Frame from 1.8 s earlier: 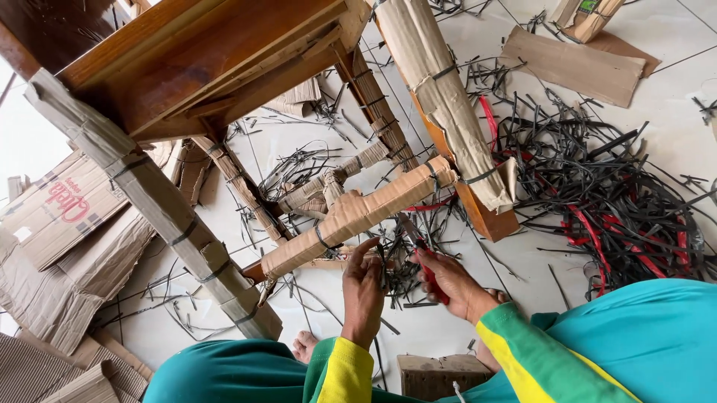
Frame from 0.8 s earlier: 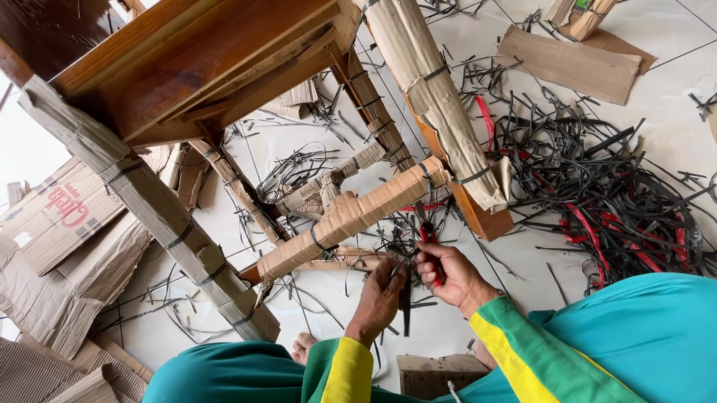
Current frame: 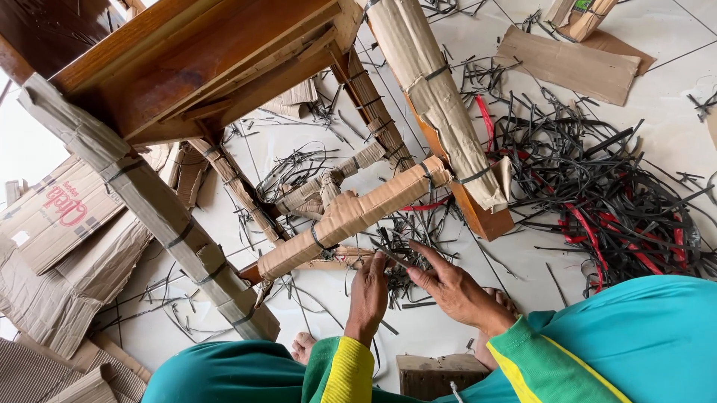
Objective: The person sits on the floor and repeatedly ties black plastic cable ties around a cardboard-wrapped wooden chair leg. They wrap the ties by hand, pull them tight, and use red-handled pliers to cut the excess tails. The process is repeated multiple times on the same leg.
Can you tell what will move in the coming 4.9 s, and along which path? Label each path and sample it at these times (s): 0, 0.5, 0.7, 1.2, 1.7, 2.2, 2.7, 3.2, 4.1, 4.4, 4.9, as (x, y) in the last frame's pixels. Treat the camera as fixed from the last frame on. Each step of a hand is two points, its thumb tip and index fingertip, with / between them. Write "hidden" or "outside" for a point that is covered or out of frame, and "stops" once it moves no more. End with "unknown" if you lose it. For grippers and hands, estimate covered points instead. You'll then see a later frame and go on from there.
red-handled utility knife: (417, 272) (415, 270) (411, 269) (429, 278) (439, 278) (430, 290) (408, 271) (411, 272) (433, 282) (435, 314) (435, 314)
left hand: (380, 247)/(397, 257) (381, 255)/(407, 270) (384, 257)/(402, 268) (402, 261)/(406, 267) (380, 256)/(389, 263) (388, 262)/(397, 266) (362, 256)/(387, 269) (388, 267)/(394, 283) (378, 262)/(385, 271) (381, 264)/(383, 273) (370, 262)/(382, 264)
right hand: (410, 269)/(406, 247) (411, 272)/(398, 250) (411, 272)/(397, 251) (419, 255)/(405, 245) (425, 254)/(406, 250) (412, 271)/(397, 250) (406, 275)/(397, 254) (412, 271)/(398, 249) (438, 287)/(436, 272) (407, 266)/(397, 229) (425, 221)/(408, 229)

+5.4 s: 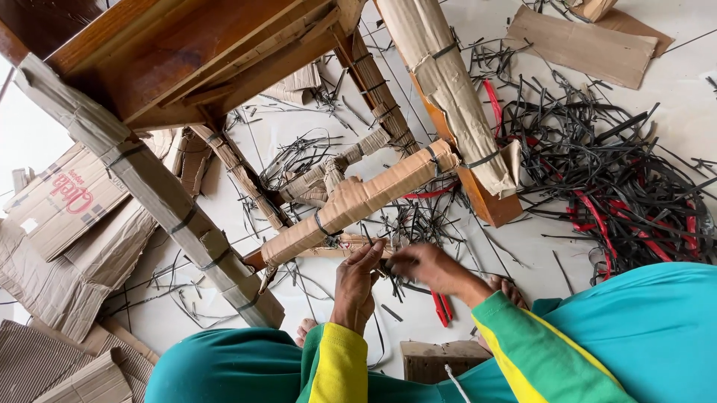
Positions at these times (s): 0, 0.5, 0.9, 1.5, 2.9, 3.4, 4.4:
black plastic tie strip: (379, 249) (383, 254) (387, 255) (389, 256) (385, 239) (396, 246) (394, 241)
left hand: (387, 239)/(385, 236) (381, 235)/(389, 242) (381, 242)/(387, 241) (387, 240)/(389, 244) (386, 259)/(370, 227) (398, 246)/(398, 245) (385, 248)/(389, 248)
right hand: (392, 266)/(389, 264) (384, 265)/(384, 277) (389, 263)/(389, 273) (386, 262)/(387, 277) (401, 251)/(398, 256) (398, 255)/(396, 257) (404, 245)/(396, 240)

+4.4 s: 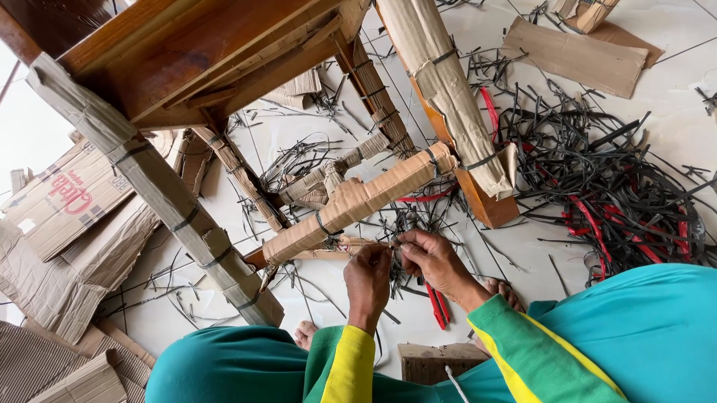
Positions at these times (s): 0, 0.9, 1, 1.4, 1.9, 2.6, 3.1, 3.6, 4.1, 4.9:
black plastic tie strip: (393, 244) (394, 250) (396, 252) (398, 252) (359, 237) (367, 263) (360, 245) (373, 238) (383, 221) (379, 216)
left hand: (385, 250)/(389, 251) (394, 249)/(398, 255) (408, 254)/(407, 260) (403, 256)/(403, 257) (370, 244)/(370, 243) (367, 259)/(364, 257) (351, 234)/(373, 244) (386, 233)/(399, 249) (387, 232)/(357, 187) (373, 223)/(352, 161)
right hand: (404, 247)/(396, 243) (399, 247)/(395, 254) (401, 246)/(398, 252) (405, 245)/(405, 241) (427, 232)/(425, 225) (388, 257)/(388, 264) (396, 316)/(401, 323) (377, 238)/(369, 240) (390, 214)/(388, 216) (376, 206)/(385, 213)

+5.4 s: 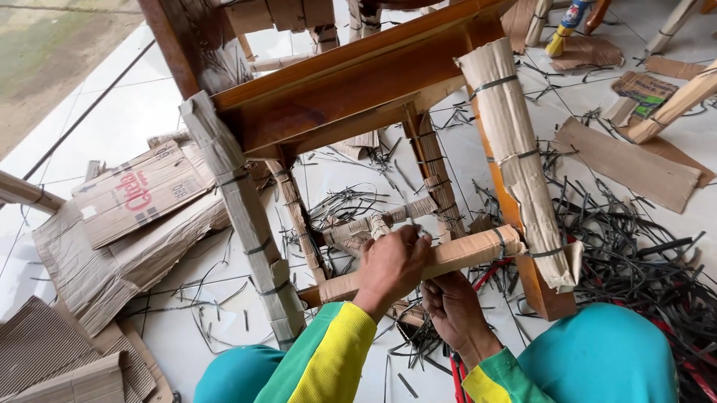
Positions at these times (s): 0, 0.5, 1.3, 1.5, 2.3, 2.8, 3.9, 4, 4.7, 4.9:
black plastic tie strip: (421, 263) (432, 280) (422, 266) (429, 269) (436, 272) (433, 264) (428, 265) (428, 265) (434, 263) (438, 262)
left hand: (428, 235)/(425, 254) (425, 261)/(423, 258) (426, 287)/(433, 284) (432, 292)/(430, 306) (431, 295)/(438, 296) (431, 279)/(437, 281) (424, 283)/(429, 281) (424, 282)/(426, 275) (427, 267)/(425, 272) (425, 254)/(417, 262)
right hand: (428, 268)/(432, 276) (438, 284)/(431, 289) (434, 337)/(417, 327) (457, 290)/(443, 281) (448, 289)/(445, 302) (442, 295)/(437, 300) (442, 291)/(439, 288) (440, 292)/(437, 289) (467, 275)/(459, 289) (479, 278)/(467, 292)

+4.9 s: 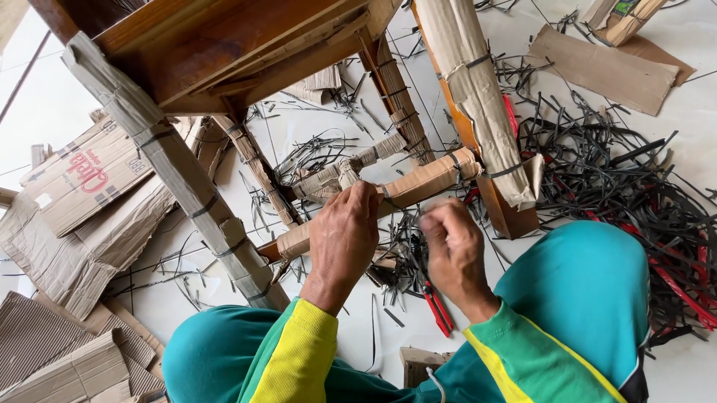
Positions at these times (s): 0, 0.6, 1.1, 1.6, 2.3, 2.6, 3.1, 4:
left hand: (379, 195)/(371, 205) (373, 205)/(372, 212) (399, 232)/(407, 219) (398, 229)/(404, 225) (400, 221)/(395, 223) (401, 227)/(388, 220) (399, 233)/(394, 224) (393, 235)/(398, 226)
right hand: (434, 212)/(425, 228) (402, 227)/(401, 241) (415, 227)/(413, 240) (405, 217)/(401, 216) (411, 214)/(403, 220) (408, 219)/(399, 223) (395, 225)/(389, 229) (412, 218)/(407, 222)

